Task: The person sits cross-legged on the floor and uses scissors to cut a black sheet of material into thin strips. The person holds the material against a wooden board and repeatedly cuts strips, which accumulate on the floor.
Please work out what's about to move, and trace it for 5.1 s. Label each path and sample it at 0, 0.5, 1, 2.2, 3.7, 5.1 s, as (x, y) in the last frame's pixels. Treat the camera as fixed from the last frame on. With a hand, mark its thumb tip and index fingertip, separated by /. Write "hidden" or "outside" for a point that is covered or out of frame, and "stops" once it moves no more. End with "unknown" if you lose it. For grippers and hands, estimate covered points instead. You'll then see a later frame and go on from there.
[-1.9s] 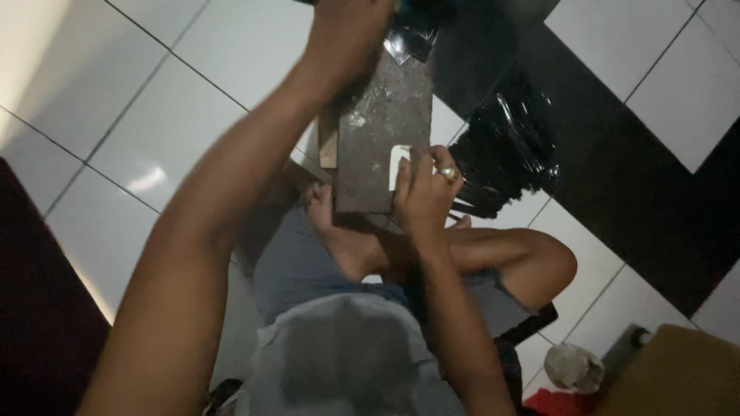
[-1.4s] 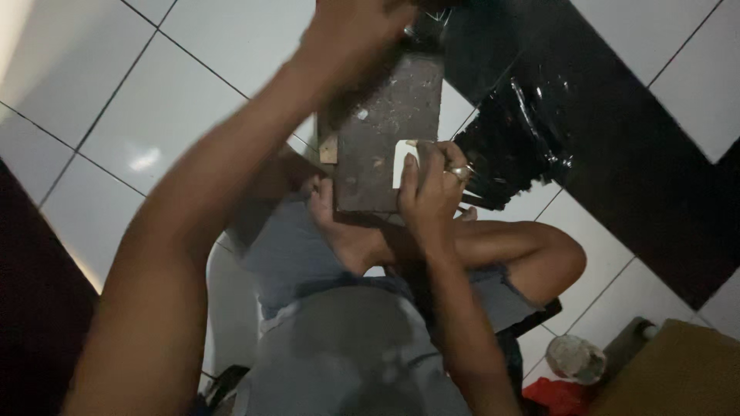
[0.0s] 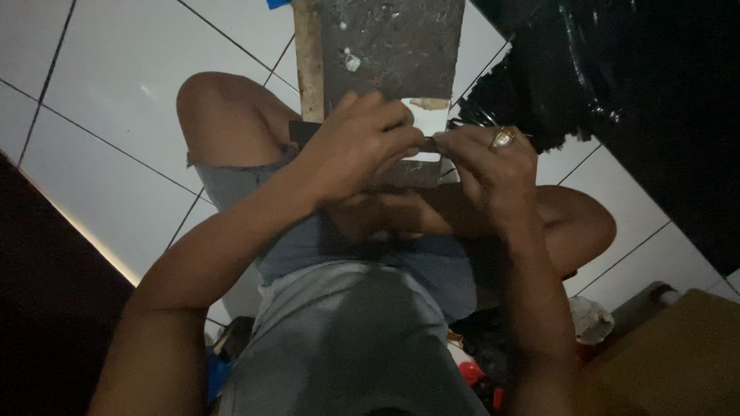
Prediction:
black plastic strip: (368, 139) (376, 144) (427, 140) (433, 147) (502, 123) (366, 138)
left hand: (408, 157)/(416, 142) (403, 164)/(419, 144) (414, 153)/(427, 137) (407, 155)/(429, 146) (425, 159)/(456, 130) (411, 162)/(423, 142)
right hand: (445, 147)/(439, 139) (463, 151)/(456, 132) (453, 119)/(450, 129) (459, 104)/(455, 118) (573, 93)/(569, 103) (449, 157)/(443, 141)

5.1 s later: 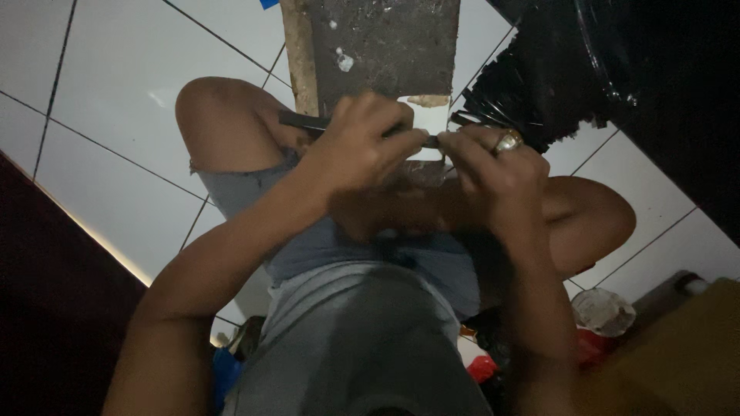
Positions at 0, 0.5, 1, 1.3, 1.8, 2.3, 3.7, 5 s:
black plastic strip: (364, 132) (443, 136) (433, 139) (439, 139) (445, 135) (441, 135) (452, 119) hidden
left hand: (412, 155)/(425, 134) (412, 180)/(427, 138) (394, 175)/(419, 143) (401, 168)/(430, 142) (410, 164)/(435, 139) (405, 151)/(431, 137) (410, 158)/(457, 134) outside
right hand: (454, 148)/(446, 132) (471, 132)/(469, 127) (458, 118)/(455, 130) (463, 115)/(457, 126) (465, 102)/(459, 117) (464, 88)/(459, 105) (468, 77)/(467, 90) (599, 128)/(608, 124)

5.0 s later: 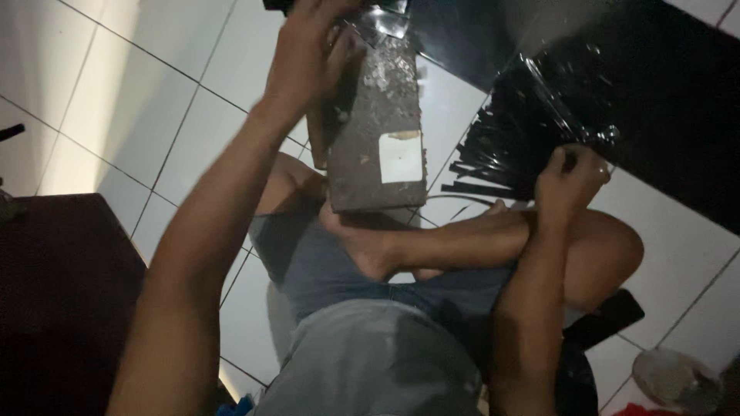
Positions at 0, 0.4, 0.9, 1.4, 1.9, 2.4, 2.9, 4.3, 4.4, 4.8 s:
black plastic strip: hidden hidden hidden (325, 97) (346, 152) (348, 164) (349, 168) (408, 166) (409, 166) (415, 172)
right hand: (559, 153)/(567, 149) (554, 152)/(559, 150) (546, 152)/(551, 150) (537, 152)/(541, 151) (433, 161)/(433, 146) (410, 162)/(406, 144) (417, 170)/(410, 156) (433, 141)/(432, 154) (436, 137)/(435, 152) (447, 139)/(447, 155)

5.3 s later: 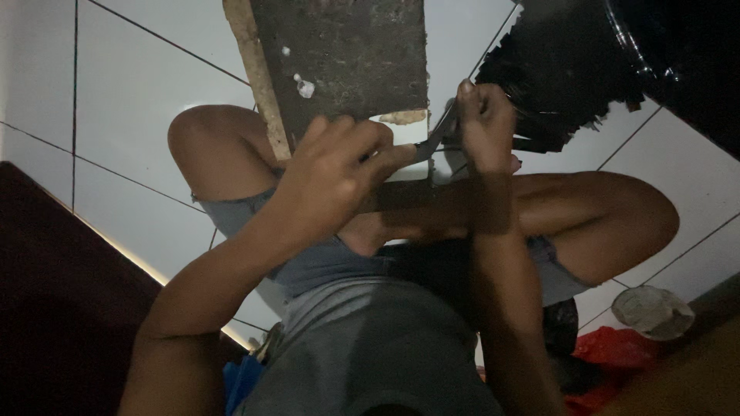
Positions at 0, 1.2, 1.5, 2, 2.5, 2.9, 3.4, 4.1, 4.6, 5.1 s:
black plastic strip: (430, 143) (403, 150) (338, 153) (331, 158) (336, 159) (412, 148) (410, 153) (415, 152) (418, 152) (432, 141)
left hand: (386, 170)/(411, 149) (374, 171)/(390, 142) (376, 188)/(379, 163) (373, 199)/(390, 161) (371, 206)/(392, 161) (394, 170)/(409, 146) (368, 176)/(391, 158) (375, 172)/(397, 159) (378, 176)/(399, 156) (399, 216)/(402, 160)
right hand: (464, 85)/(460, 100) (405, 222)/(412, 214) (424, 167)/(418, 145) (427, 173)/(415, 159) (425, 186)/(423, 155) (433, 127)/(432, 138) (439, 122)/(436, 137) (447, 99)/(446, 116) (453, 81)/(453, 98) (454, 76)/(456, 92)

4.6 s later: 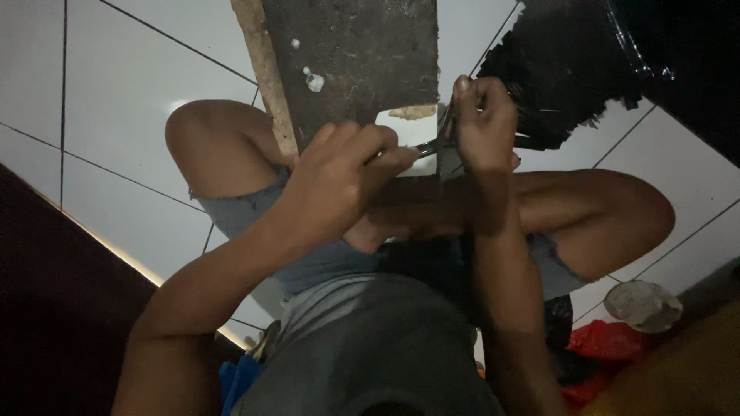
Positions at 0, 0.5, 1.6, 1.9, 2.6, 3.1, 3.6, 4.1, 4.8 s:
black plastic strip: (428, 148) (441, 138) (615, 79) hidden hidden hidden hidden hidden hidden
black plastic strip: hidden hidden hidden hidden (307, 22) (363, 165) (349, 158) (348, 161) (424, 141)
left hand: (389, 170)/(412, 151) (410, 211)/(416, 155) (414, 164)/(435, 137) (375, 45)/outside outside (383, 194)/(384, 148) (394, 172)/(406, 149) (396, 218)/(404, 168) (396, 163)/(415, 144)
right hand: (462, 78)/(461, 96) (462, 74)/(463, 91) (616, 108)/(619, 104) (604, 133)/(619, 121) (614, 125)/(620, 118) (519, 148)/(523, 133) (434, 168)/(428, 146) (433, 190)/(428, 159) (450, 114)/(449, 126)

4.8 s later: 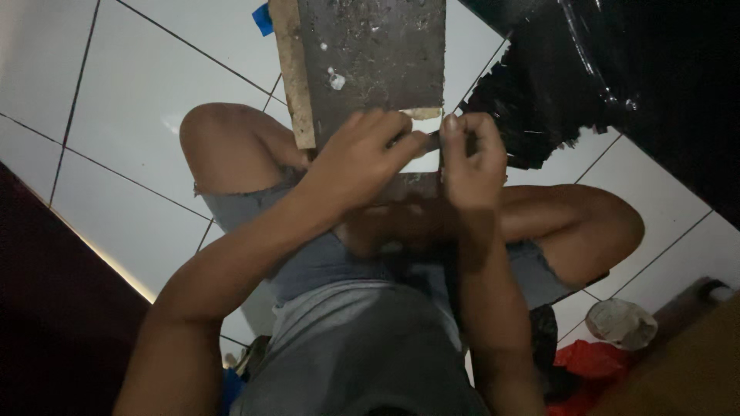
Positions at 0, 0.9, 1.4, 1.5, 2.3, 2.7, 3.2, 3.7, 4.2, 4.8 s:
black plastic strip: (428, 141) (435, 148) (448, 129) (456, 120) (458, 149) (362, 146) (354, 150) (429, 146) (425, 144) (431, 146)
left hand: (403, 159)/(421, 141) (400, 162)/(419, 147) (408, 162)/(438, 129) (404, 155)/(443, 127) (426, 171)/(446, 139) (401, 171)/(410, 141) (393, 193)/(409, 155) (404, 173)/(418, 141) (389, 165)/(410, 141) (393, 171)/(416, 150)
right hand: (450, 119)/(448, 130) (470, 99)/(466, 115) (473, 89)/(473, 103) (487, 90)/(486, 103) (388, 247)/(400, 226) (436, 158)/(433, 140) (440, 164)/(432, 149) (462, 146)/(459, 129) (450, 119)/(449, 131) (458, 112)/(451, 126)

